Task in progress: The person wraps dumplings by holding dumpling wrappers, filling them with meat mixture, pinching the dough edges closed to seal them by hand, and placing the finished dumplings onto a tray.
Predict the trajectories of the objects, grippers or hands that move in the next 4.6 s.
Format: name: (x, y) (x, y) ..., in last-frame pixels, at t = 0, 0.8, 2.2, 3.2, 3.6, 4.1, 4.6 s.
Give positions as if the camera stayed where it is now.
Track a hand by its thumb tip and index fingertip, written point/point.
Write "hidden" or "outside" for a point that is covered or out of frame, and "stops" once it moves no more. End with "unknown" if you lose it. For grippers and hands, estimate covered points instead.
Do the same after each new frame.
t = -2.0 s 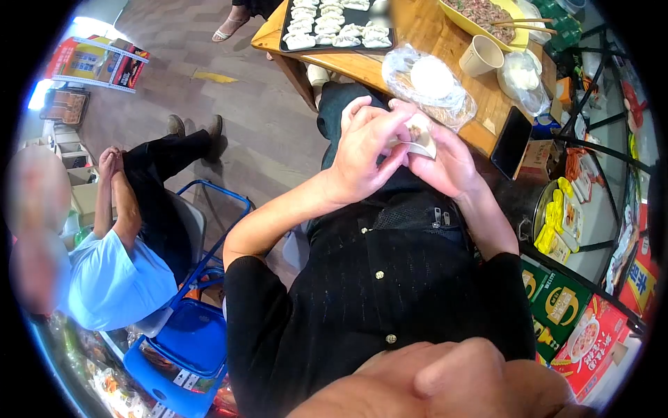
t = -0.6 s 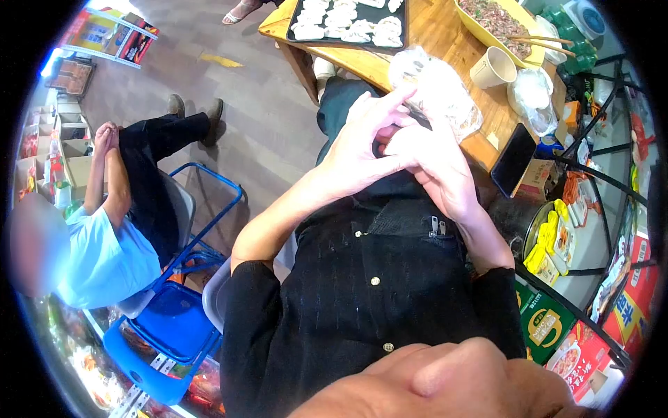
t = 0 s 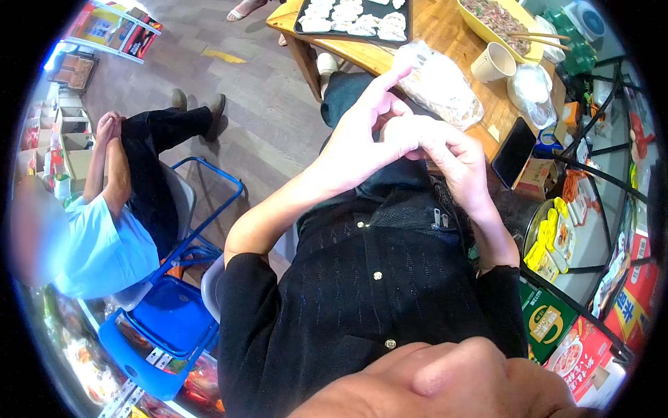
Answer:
hand-pleated meat dumpling: (407, 134) (405, 144) (372, 105) (364, 107) (365, 110) stops
left hand: (419, 145)/(406, 71) (397, 130)/(399, 88) (382, 119)/(366, 63) (370, 104)/(355, 66) (376, 110)/(361, 63) (371, 107)/(355, 64) (370, 108)/(355, 63)
right hand: (424, 139)/(407, 131) (412, 136)/(400, 136) (386, 113)/(385, 90) (386, 115)/(393, 81) (384, 116)/(397, 79) (379, 123)/(394, 80) (383, 117)/(400, 72)

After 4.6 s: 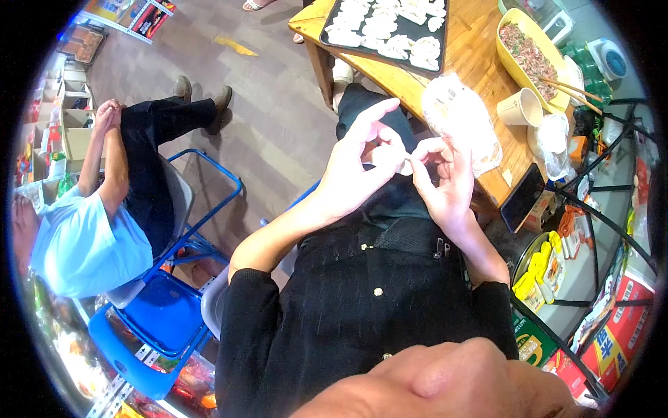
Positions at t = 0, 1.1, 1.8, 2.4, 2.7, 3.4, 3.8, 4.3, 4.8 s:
hand-pleated meat dumpling: (399, 162) (397, 169) (399, 172) (402, 173) (402, 166) (407, 163) (405, 148) (403, 130) (409, 135)
left hand: (402, 160)/(393, 104) (403, 162)/(391, 108) (400, 159)/(387, 103) (402, 160)/(386, 102) (403, 158)/(388, 104) (399, 156)/(400, 117) (396, 158)/(392, 106) (394, 131)/(380, 86) (403, 136)/(413, 98)
right hand: (411, 165)/(439, 125) (406, 173)/(429, 136) (404, 173)/(423, 134) (411, 168)/(431, 130) (410, 161)/(431, 125) (413, 158)/(421, 132) (412, 175)/(403, 159) (416, 146)/(418, 115) (414, 141)/(416, 111)

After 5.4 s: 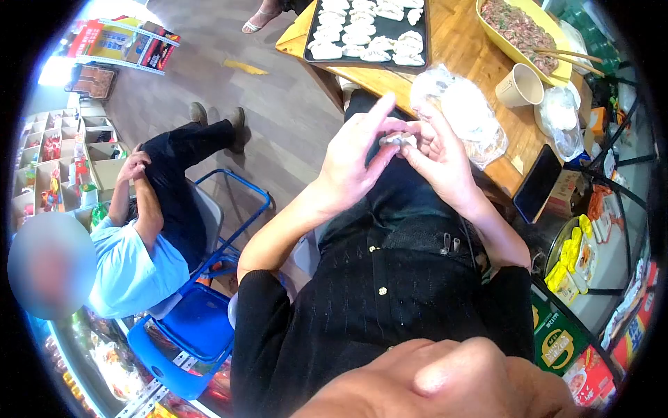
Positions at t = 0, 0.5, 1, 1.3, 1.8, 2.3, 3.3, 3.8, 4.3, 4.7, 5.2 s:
hand-pleated meat dumpling: (398, 141) (420, 149) (417, 144) (423, 135) (411, 57) (398, 15) (396, 16) (394, 22) stops
left hand: (393, 147)/(387, 93) (415, 151)/(437, 116) (419, 164)/(442, 118) (422, 152)/(445, 117) (412, 70)/(419, 45) (398, 23)/outside (391, 22)/outside (389, 22)/(396, 17) (396, 21)/(400, 18) (395, 22)/(404, 18) (465, 111)/(470, 105)
right hand: (405, 149)/(410, 103) (413, 162)/(419, 110) (433, 159)/(433, 105) (449, 146)/(444, 100) (471, 153)/(454, 115) (440, 172)/(424, 151) stops

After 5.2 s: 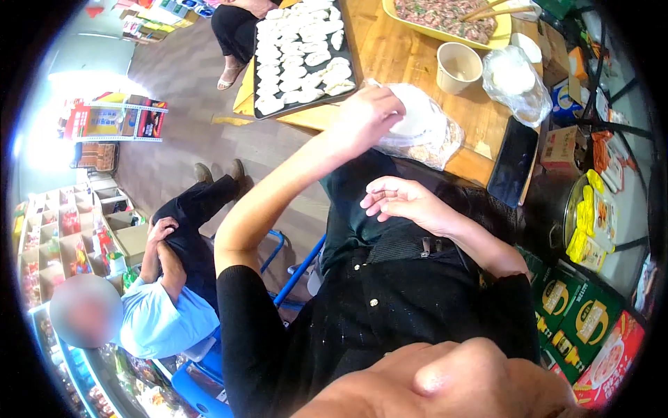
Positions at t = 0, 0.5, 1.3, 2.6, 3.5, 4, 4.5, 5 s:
left hand: (397, 121)/(399, 114) (406, 137)/(412, 123) (411, 118)/(417, 91) (417, 126)/(418, 103) (405, 112)/(400, 102) (409, 120)/(401, 108) (420, 115)/(396, 114) (415, 110)/(401, 116)
right hand: (381, 205)/(367, 192) (388, 201)/(374, 190) (387, 202)/(373, 188) (446, 140)/(450, 111) (433, 125)/(438, 92) (432, 123)/(434, 96) (418, 121)/(425, 93) (418, 119)/(425, 91)

